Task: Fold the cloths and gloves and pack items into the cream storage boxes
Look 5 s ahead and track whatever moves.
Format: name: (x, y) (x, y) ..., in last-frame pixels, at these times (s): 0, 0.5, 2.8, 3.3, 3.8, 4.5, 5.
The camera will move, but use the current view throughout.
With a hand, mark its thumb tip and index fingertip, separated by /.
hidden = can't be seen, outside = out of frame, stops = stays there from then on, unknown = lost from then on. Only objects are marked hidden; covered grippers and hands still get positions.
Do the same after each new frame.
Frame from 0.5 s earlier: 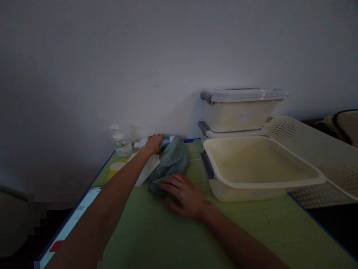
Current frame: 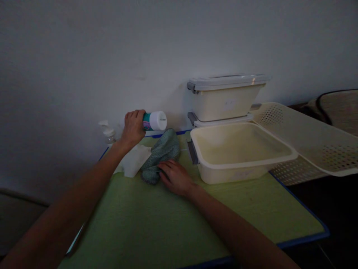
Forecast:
white bottle with teal label: (148, 121) (158, 165) (150, 178) (148, 177) (147, 145) (254, 106) (242, 135)
left hand: (143, 126)/(147, 113) (156, 167)/(167, 167) unknown
right hand: (161, 174)/(156, 169) (164, 168)/(157, 162) (148, 196)/(151, 178) (139, 196)/(152, 172) (130, 182)/(154, 144) (257, 144)/(244, 117) (258, 155)/(240, 136)

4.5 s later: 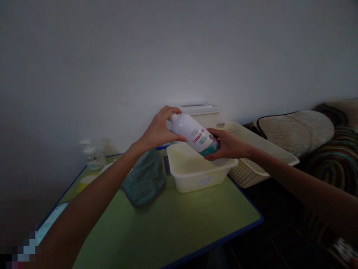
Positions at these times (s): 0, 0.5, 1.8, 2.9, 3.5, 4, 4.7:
white bottle with teal label: (194, 134) (200, 150) (197, 168) (197, 166) (194, 167) (191, 168) (191, 168)
grey-green cleaning cloth: (145, 179) (145, 179) (145, 179) (145, 179) (145, 179) (145, 173) (144, 169)
left hand: (186, 140)/(182, 114) (191, 157)/(187, 140) (187, 176)/(187, 164) (184, 168)/(185, 161) (144, 156)/(145, 151) (124, 184)/(134, 179) (124, 191)/(132, 181)
right hand: (205, 157)/(199, 138) (212, 165)/(203, 150) (209, 176)/(200, 172) (208, 172)/(202, 168) (167, 156)/(164, 152) (139, 208)/(140, 198) (150, 192)/(145, 190)

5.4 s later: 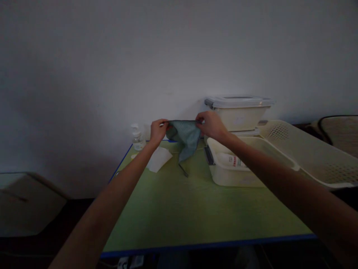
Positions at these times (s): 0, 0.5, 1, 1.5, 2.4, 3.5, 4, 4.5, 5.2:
grey-green cleaning cloth: (185, 137) (180, 127) (173, 135) (179, 175) (179, 202) (178, 210) (177, 197) (179, 199) (179, 199)
left hand: (167, 122)/(172, 122) (154, 106)/(157, 105) (144, 108)/(149, 108) (126, 182)/(136, 180) (137, 238)/(145, 237) unknown
right hand: (199, 124)/(195, 123) (209, 98)/(210, 98) (205, 114)/(204, 114) (227, 193)/(215, 194) (225, 232)/(215, 234) (231, 209)/(226, 216) (222, 183)/(205, 178) (211, 187)/(205, 187) (213, 189)/(203, 181)

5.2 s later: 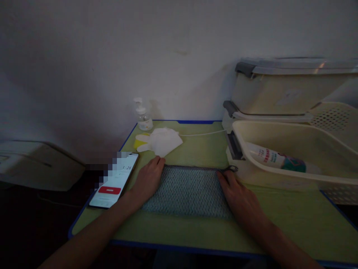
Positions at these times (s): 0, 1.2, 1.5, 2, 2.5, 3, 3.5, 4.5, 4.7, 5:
grey-green cleaning cloth: (189, 191) (188, 189) (188, 189) (188, 189) (188, 189) (188, 189) (183, 186) (197, 189) stops
left hand: (159, 166)/(163, 165) (191, 201)/(195, 181) (189, 201)/(192, 173) unknown
right hand: (232, 185)/(219, 174) (197, 195)/(190, 177) (193, 195)/(191, 171) (201, 193)/(201, 170) (207, 196)/(206, 172) (224, 189)/(217, 187) (223, 196)/(215, 199) (218, 202)/(213, 205) (218, 202)/(216, 207) (220, 202)/(219, 210)

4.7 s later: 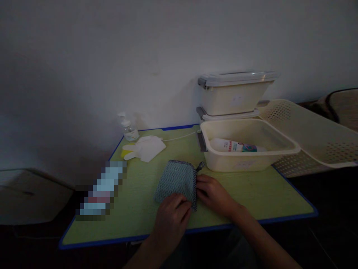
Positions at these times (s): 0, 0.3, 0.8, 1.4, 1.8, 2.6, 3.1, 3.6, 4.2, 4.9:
grey-green cleaning cloth: (178, 182) (179, 183) (179, 183) (185, 187) (184, 188) (178, 190) (170, 191) (170, 192) (169, 191) (165, 192)
left hand: (188, 204)/(193, 206) (190, 205)/(194, 209) (193, 216)/(194, 215) (184, 195)/(185, 173) (183, 195)/(187, 173) (176, 195)/(175, 174) (176, 174)/(183, 166) (177, 177)/(183, 170) (170, 175)/(175, 172) (168, 173)/(168, 170)
right hand: (196, 190)/(194, 195) (197, 190)/(196, 196) (201, 180)/(196, 183) (191, 201)/(187, 185) (191, 210)/(186, 187) (184, 200)/(178, 186) (191, 170)/(189, 171) (185, 175)/(186, 173) (190, 168)/(192, 167) (185, 178)/(178, 177)

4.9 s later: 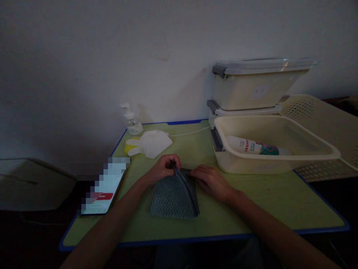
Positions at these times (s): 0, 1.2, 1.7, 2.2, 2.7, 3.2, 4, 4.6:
grey-green cleaning cloth: (175, 195) (177, 195) (177, 195) (189, 186) (188, 184) (189, 182) (190, 178) (191, 175)
left hand: (177, 173)/(177, 170) (190, 178)/(187, 153) (175, 201)/(177, 173) (191, 192)/(189, 167) (179, 205)/(187, 188) (174, 203)/(184, 191) (176, 181)/(177, 186) (180, 163)/(175, 170)
right hand: (195, 178)/(187, 178) (193, 181)/(187, 175) (180, 210)/(175, 177) (192, 205)/(187, 171) (204, 207)/(191, 187) (211, 200)/(193, 188) (203, 187)/(198, 186) (203, 170)/(202, 172)

